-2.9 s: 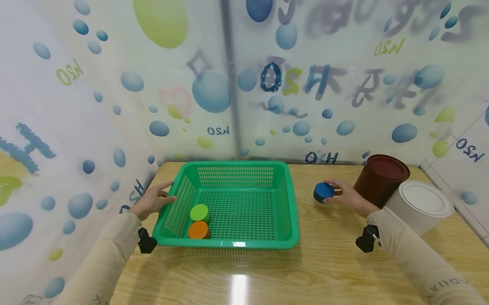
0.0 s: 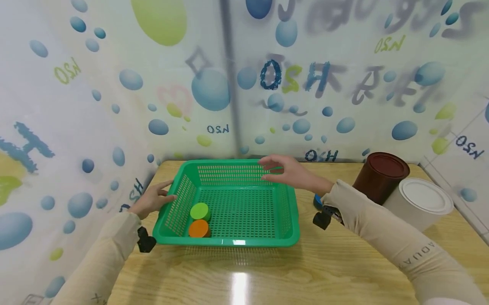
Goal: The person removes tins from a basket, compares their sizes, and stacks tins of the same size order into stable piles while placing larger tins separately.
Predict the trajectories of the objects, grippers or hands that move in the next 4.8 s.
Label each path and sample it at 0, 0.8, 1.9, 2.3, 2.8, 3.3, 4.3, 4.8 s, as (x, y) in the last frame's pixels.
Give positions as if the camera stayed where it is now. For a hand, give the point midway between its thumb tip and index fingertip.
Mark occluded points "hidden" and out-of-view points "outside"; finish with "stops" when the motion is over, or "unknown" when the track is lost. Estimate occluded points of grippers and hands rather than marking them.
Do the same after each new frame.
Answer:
small lime green round tin: (199, 212) (199, 212) (199, 212) (200, 211) (210, 209) (220, 209) (219, 204) (222, 193)
right hand: (256, 171) (210, 187) (195, 210) (196, 210) (205, 207) (215, 205) (215, 204) (218, 194)

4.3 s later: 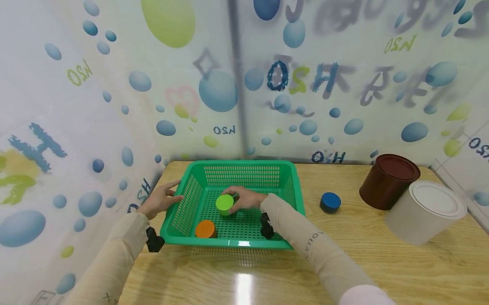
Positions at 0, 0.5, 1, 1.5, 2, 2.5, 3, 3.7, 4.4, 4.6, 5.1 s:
small lime green round tin: (225, 204) (228, 193) (262, 184) (309, 178) (332, 187) (334, 193) stops
right hand: (221, 205) (224, 194) (259, 184) (304, 178) (326, 185) (331, 190) (331, 191) (337, 182) (291, 158) (269, 160) (231, 174)

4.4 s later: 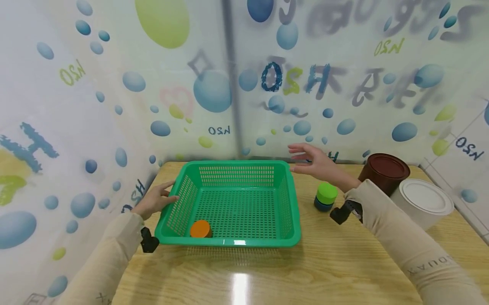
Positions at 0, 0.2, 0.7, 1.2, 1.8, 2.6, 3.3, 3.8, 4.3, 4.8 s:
small orange round tin: (201, 230) (201, 230) (201, 230) (201, 230) (201, 230) (201, 230) (203, 226) (213, 217) (218, 213) (218, 213)
right hand: (285, 157) (263, 160) (225, 173) (205, 203) (199, 221) (197, 228) (200, 224) (209, 215) (213, 210) (213, 213)

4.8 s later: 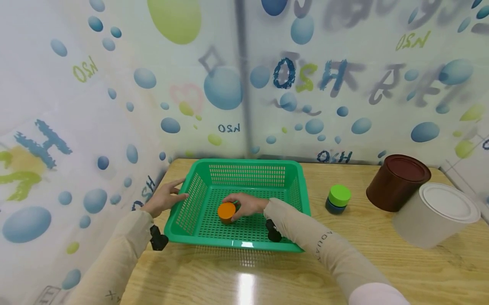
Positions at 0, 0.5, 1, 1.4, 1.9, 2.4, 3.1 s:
small orange round tin: (227, 213) (226, 206) (238, 193) (264, 184) (308, 175) (339, 178) (344, 187)
right hand: (223, 212) (221, 206) (233, 193) (260, 183) (304, 175) (334, 176) (340, 184)

